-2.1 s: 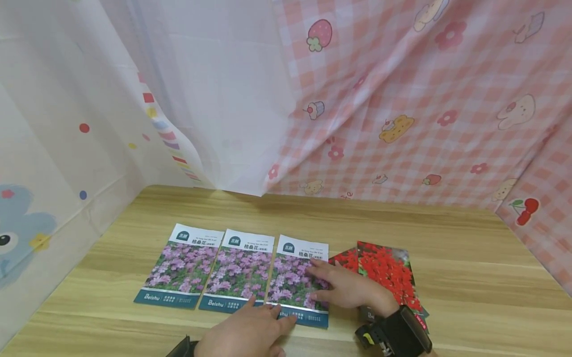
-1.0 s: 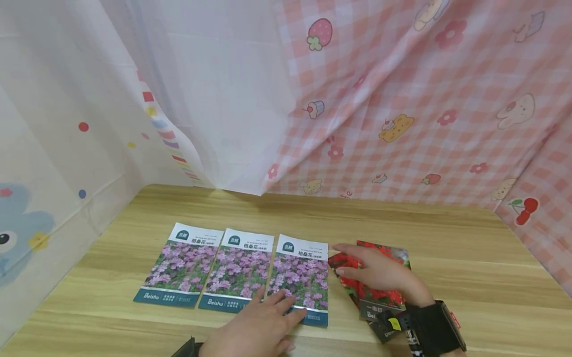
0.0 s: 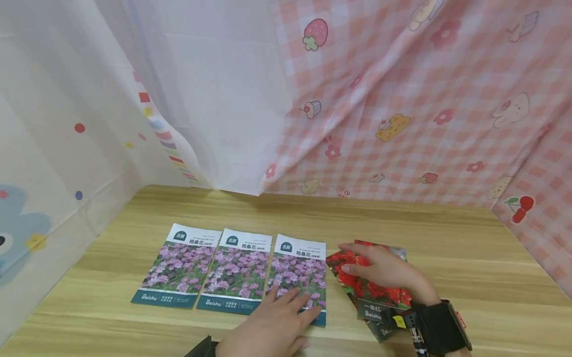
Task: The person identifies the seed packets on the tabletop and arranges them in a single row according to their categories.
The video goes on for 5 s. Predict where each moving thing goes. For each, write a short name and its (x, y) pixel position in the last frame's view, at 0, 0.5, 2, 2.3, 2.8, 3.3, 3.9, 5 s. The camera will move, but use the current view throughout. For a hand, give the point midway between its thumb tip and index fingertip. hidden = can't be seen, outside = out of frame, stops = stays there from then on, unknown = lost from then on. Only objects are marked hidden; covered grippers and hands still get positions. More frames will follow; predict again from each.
red flower seed packet: (386, 281) (386, 282) (386, 281) (396, 280) (417, 279) (432, 279) stops
red flower seed packet: (352, 285) (352, 285) (352, 285) (352, 285) (352, 285) (352, 285) (372, 287) (370, 285)
left hand: (315, 320) (334, 305) (353, 313) unknown
right hand: (336, 252) (343, 248) (358, 263) (365, 260) (387, 257) (399, 251) (366, 247) (349, 258)

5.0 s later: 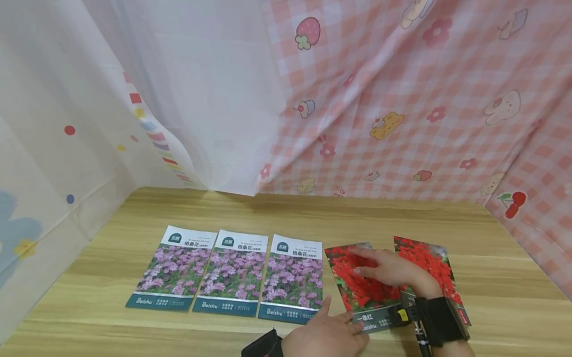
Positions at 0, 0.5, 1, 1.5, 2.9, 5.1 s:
left hand: (363, 348) (344, 348) (339, 346) (339, 346) (340, 344) (391, 311)
right hand: (346, 257) (346, 259) (346, 259) (345, 259) (345, 259) (439, 263)

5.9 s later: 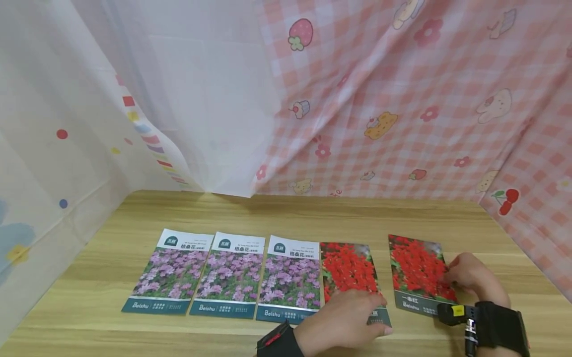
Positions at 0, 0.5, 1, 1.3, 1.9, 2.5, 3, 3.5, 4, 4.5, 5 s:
red flower seed packet: (421, 274) (420, 273) (416, 251) (401, 245) (389, 248) (390, 256) (401, 264) (409, 270) (416, 278) (413, 282) (412, 283)
left hand: (385, 311) (389, 310) (373, 269) (364, 259) (357, 260) (358, 265) (379, 288) (395, 326) (399, 331) (398, 339) unknown

